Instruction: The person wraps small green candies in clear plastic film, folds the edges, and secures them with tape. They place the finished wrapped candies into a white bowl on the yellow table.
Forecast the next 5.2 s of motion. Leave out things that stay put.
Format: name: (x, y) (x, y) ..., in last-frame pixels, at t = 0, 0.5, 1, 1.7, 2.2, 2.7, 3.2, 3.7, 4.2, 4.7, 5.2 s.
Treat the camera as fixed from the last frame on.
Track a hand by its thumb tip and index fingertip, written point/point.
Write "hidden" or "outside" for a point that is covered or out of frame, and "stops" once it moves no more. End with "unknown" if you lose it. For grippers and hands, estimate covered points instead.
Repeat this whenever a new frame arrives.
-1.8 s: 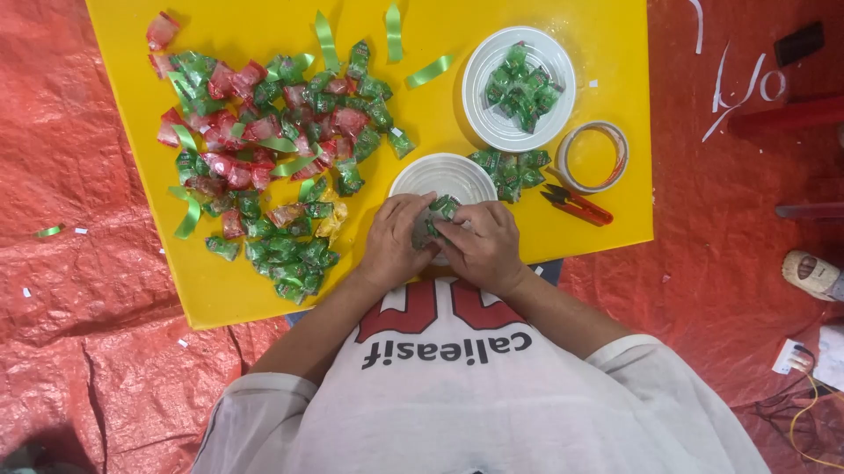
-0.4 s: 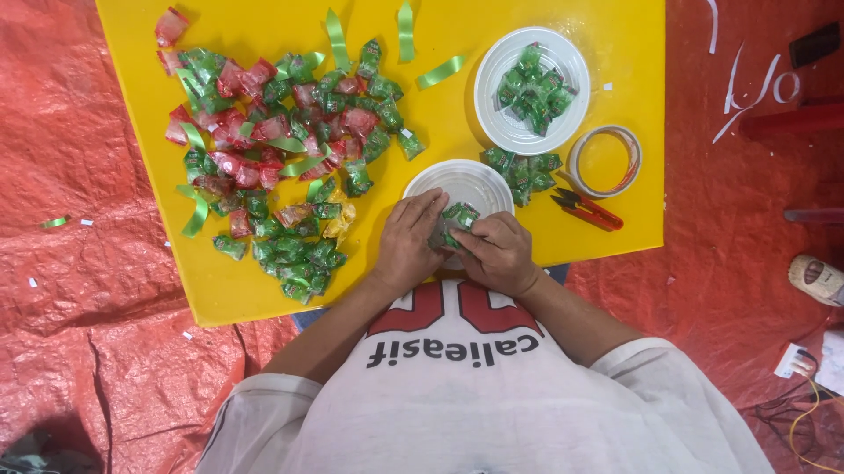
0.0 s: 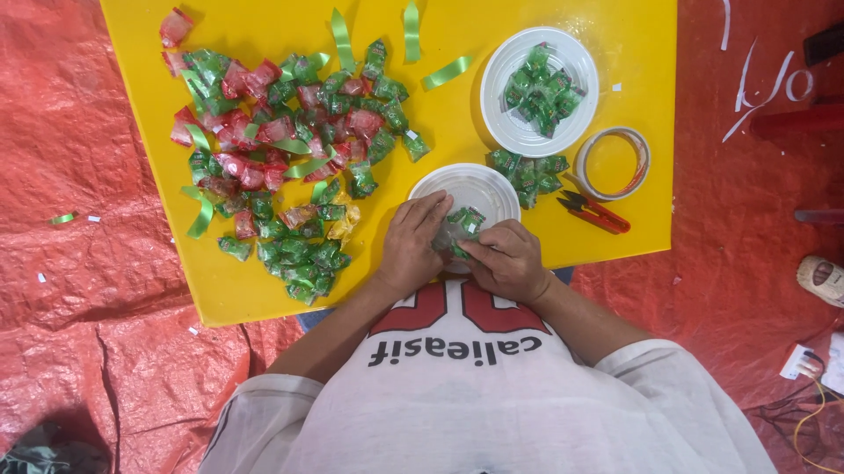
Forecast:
green wrapped candy: (451, 246) (481, 266) (454, 245) (448, 217) (444, 197) stops
left hand: (454, 239)/(450, 199) (468, 240)/(447, 195) (465, 241)/(450, 195) (469, 238)/(452, 196) (467, 240)/(455, 195) (462, 237)/(455, 195) (463, 234)/(455, 196) (462, 232)/(455, 196) (461, 228)/(452, 193) (435, 226)/(442, 191) (447, 233)/(449, 194)
right hand: (461, 250)/(460, 246) (472, 275)/(477, 256) (459, 240)/(459, 236) (465, 229)/(469, 222) (462, 228)/(462, 222) (474, 229)/(471, 223) (473, 228)/(472, 231) (472, 229)/(479, 232) (499, 212)/(488, 190) (469, 221)/(465, 212) (471, 219)/(467, 206)

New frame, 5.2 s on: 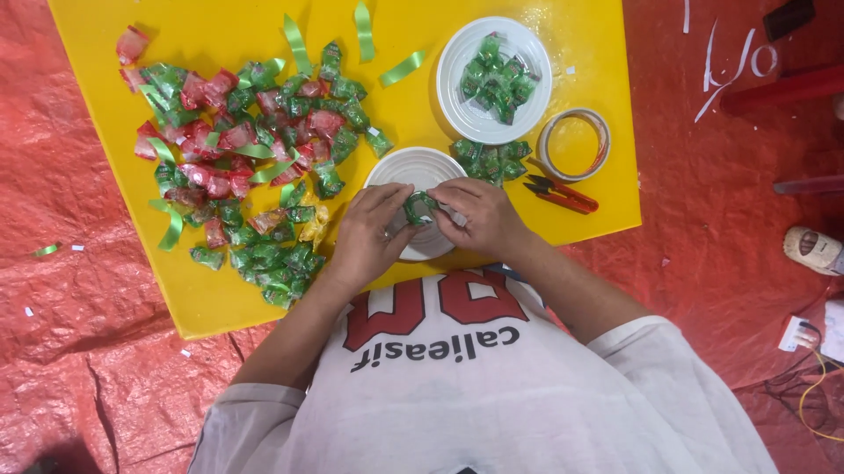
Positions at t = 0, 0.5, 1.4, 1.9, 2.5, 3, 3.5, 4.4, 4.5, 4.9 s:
right hand: (436, 208)/(430, 196) (432, 211)/(424, 198) (440, 203)/(423, 201) (438, 206)/(428, 208) (435, 196)/(423, 204) (444, 190)/(437, 211) (438, 186)/(432, 201) (445, 195)/(452, 212) (443, 194)/(450, 210) (436, 192)/(439, 202)

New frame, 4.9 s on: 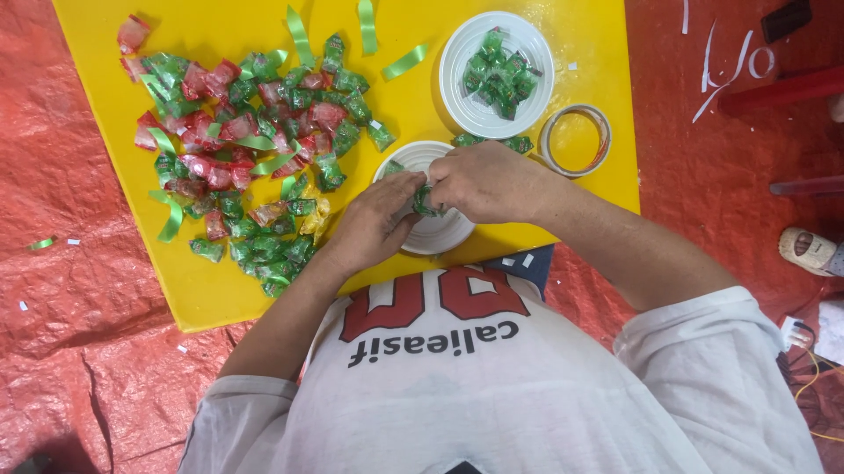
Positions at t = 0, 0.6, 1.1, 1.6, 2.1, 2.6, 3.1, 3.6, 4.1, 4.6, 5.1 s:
ring of green wrapped candies: (426, 200) (427, 201) (428, 199) (439, 180) (440, 151) (432, 150) (429, 146) (431, 145) (421, 159) (423, 173) (434, 166)
right hand: (439, 188)/(441, 198) (432, 192)/(434, 206) (434, 192)/(439, 201) (441, 207)/(442, 190) (435, 211)/(435, 182) (437, 221)/(439, 181) (444, 212)/(444, 181) (438, 219)/(446, 165) (426, 211)/(419, 185) (445, 218)/(439, 184) (444, 207)/(437, 186)

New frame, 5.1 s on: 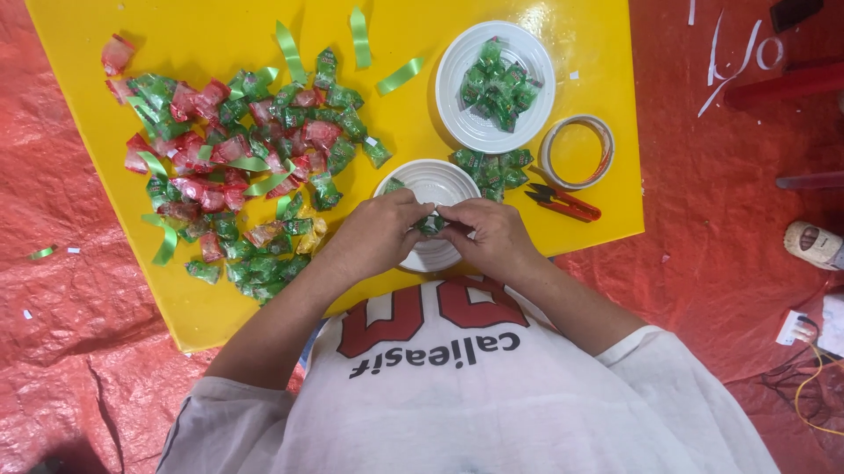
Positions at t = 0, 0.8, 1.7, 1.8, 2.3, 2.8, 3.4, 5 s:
ring of green wrapped candies: (430, 222) (415, 242) stops
left hand: (419, 233)/(431, 208) (397, 238)/(397, 218) (431, 266)/(403, 215) (428, 261)/(407, 216) (414, 252)/(401, 239) (420, 252)/(403, 243) (412, 246)/(395, 214) unknown
right hand: (443, 228)/(436, 207) (462, 211)/(464, 183) (457, 236)/(467, 195) (456, 236)/(460, 209) (469, 236)/(475, 223) (464, 236)/(470, 223) (468, 258)/(469, 251) (434, 175)/(440, 173)

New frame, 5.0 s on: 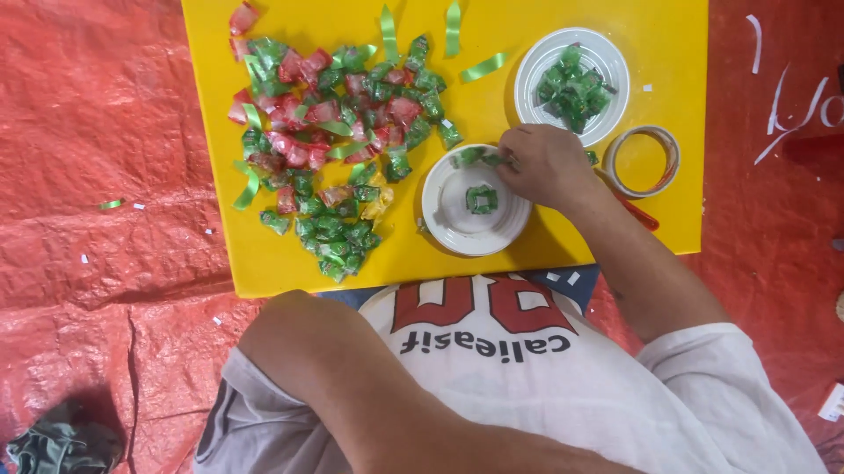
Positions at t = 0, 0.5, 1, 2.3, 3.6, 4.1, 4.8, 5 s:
green wrapped candy: (494, 159) (504, 153) (533, 139) (491, 143) stops
green wrapped candy: hidden hidden hidden (523, 158) (496, 231) (495, 234) (487, 243) (488, 242)
right hand: (502, 162)/(509, 160) (509, 154)/(513, 152) (531, 146)/(535, 129) (538, 160)/(533, 153) (493, 247)/(501, 204) (502, 245)/(500, 213) (503, 252)/(498, 228) (503, 253)/(498, 227)

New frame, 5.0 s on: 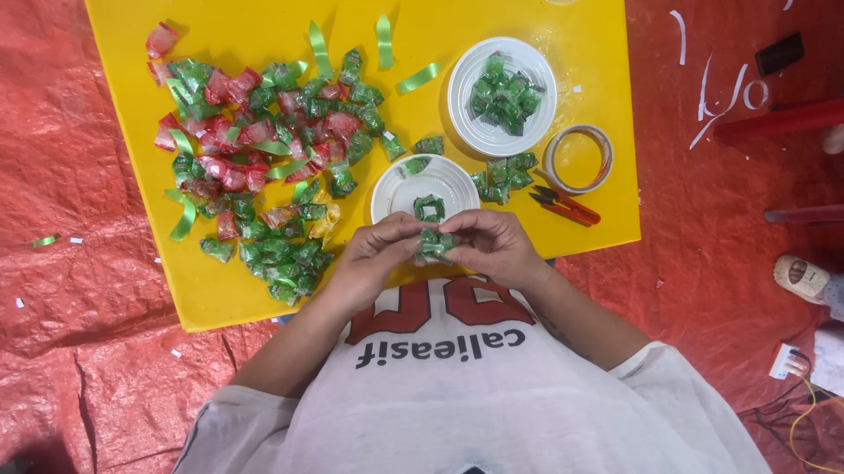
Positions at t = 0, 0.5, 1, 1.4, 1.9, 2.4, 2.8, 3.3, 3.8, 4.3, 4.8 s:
ring of green wrapped candies: (429, 209) (429, 209) (429, 209) (429, 209) (429, 209) (429, 209) (429, 209) (427, 201) (412, 201) (428, 201) (444, 197)
green wrapped candy: (430, 244) (424, 279) (382, 222) (394, 242) (413, 244) (463, 222) (440, 228) (435, 219) stops
green wrapped candy: (446, 244) (446, 282) (484, 217) (484, 196) (475, 184) (475, 184) hidden hidden hidden hidden hidden
left hand: (418, 241)/(433, 226) (417, 274)/(427, 262) (385, 232)/(387, 211) (401, 249)/(384, 248) (417, 263)/(417, 261) (424, 234)/(431, 187) (437, 233)/(437, 183) (441, 229)/(439, 183) (430, 226)/(440, 185) stops
right hand: (446, 253)/(439, 228) (448, 286)/(445, 269) (477, 228)/(487, 216) (478, 211)/(483, 196) (423, 250)/(421, 236) (472, 227)/(471, 220) (453, 233)/(448, 231) (444, 226)/(440, 220) (442, 227)/(438, 225) (450, 228)/(456, 205) (447, 218)/(450, 204)

